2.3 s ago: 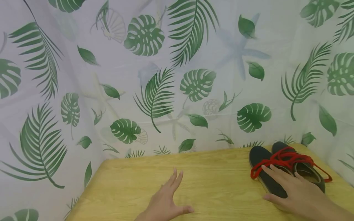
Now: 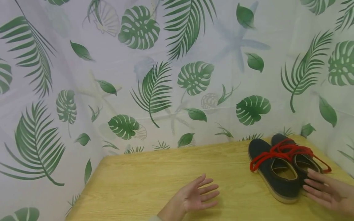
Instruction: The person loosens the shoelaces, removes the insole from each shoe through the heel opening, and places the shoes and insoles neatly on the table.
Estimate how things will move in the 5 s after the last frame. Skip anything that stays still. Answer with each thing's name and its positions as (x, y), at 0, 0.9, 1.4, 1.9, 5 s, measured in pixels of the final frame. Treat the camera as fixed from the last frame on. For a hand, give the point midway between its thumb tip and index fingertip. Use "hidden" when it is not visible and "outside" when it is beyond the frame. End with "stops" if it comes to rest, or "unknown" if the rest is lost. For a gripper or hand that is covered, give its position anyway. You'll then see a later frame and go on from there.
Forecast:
left hand: (212, 173) (225, 174) (233, 176) (243, 175) (264, 169)

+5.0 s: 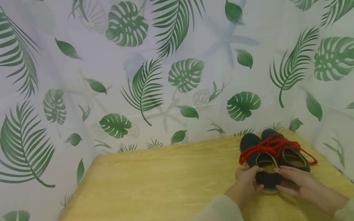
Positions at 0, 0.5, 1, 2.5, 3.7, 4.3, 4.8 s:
navy shoe with red laces: (259, 161) (256, 163) (252, 164) (238, 173) (236, 181) (234, 183) (230, 188)
left hand: (254, 163) (251, 166) (249, 168) (241, 179) (232, 182) (206, 165) (213, 161)

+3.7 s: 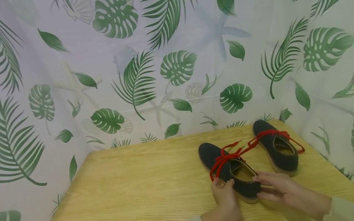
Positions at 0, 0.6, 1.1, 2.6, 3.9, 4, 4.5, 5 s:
navy shoe with red laces: (229, 171) (227, 174) (223, 179) (213, 183) (204, 195) (203, 196) stops
left hand: (225, 172) (200, 157) (207, 153) (201, 169) (192, 181) (190, 183) (186, 178) (176, 173)
right hand: (251, 171) (251, 170) (251, 170) (241, 165) (234, 173) (232, 175) stops

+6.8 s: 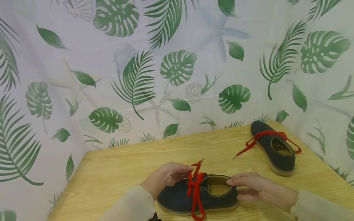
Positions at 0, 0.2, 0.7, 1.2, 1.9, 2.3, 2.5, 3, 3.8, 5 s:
left hand: (197, 164) (202, 160) (197, 155) (185, 157) (173, 158) (164, 155) (162, 156) (157, 157) (131, 159) (99, 168)

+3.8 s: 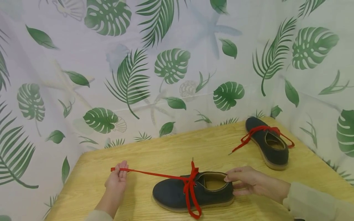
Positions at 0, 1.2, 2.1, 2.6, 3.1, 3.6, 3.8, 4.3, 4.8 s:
left hand: (128, 159) (96, 168) unknown

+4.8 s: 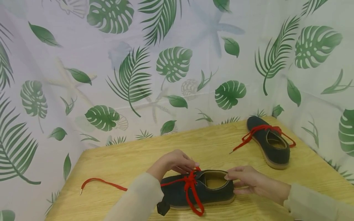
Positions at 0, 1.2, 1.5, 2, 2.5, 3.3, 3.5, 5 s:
left hand: (200, 162) (197, 153) (194, 151) (172, 147) (153, 150) (128, 161) (125, 165) (139, 166)

